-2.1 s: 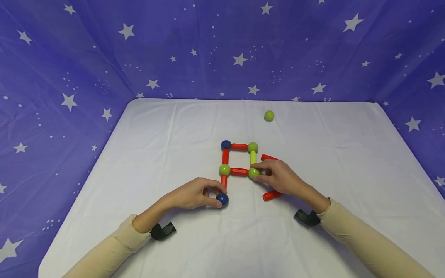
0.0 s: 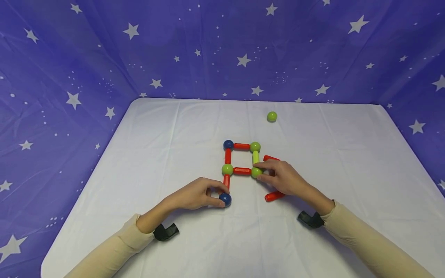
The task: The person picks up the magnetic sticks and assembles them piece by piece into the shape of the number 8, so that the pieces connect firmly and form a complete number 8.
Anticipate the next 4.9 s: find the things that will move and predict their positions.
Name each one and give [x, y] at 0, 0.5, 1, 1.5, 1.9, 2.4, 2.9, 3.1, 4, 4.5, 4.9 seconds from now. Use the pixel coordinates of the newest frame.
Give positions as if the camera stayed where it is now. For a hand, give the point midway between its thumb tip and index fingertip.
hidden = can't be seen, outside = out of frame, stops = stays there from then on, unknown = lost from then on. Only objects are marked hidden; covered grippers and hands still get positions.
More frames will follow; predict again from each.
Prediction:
red magnetic stick: [275, 196] [275, 196] [275, 196] [275, 196] [274, 196] [274, 196] [265, 197] [257, 197] [241, 199] stops
right hand: [256, 174] [268, 185] [272, 195] [271, 198] [272, 200] [272, 199] [262, 200] [253, 201] [237, 202] unknown

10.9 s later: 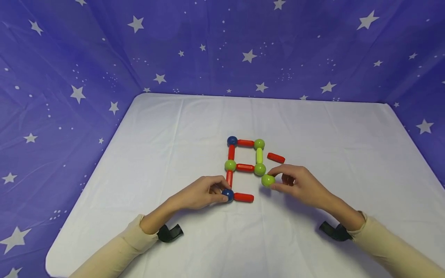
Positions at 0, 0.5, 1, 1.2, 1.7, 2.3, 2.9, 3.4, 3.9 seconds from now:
green magnetic ball: [268, 181] [266, 197] [262, 199] stops
right hand: [269, 184] [266, 198] [261, 201] [261, 201] [260, 200] [260, 201] [267, 176] [273, 157] [273, 160]

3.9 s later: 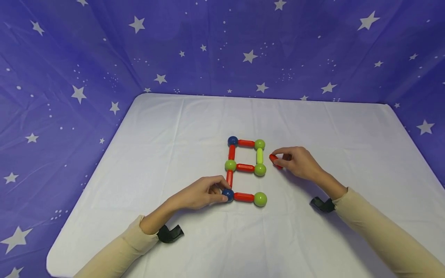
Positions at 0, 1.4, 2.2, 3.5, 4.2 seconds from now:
red magnetic stick: [276, 162] [277, 165] [272, 173] [263, 184] hidden
right hand: [273, 160] [272, 165] [269, 172] [259, 183] unknown

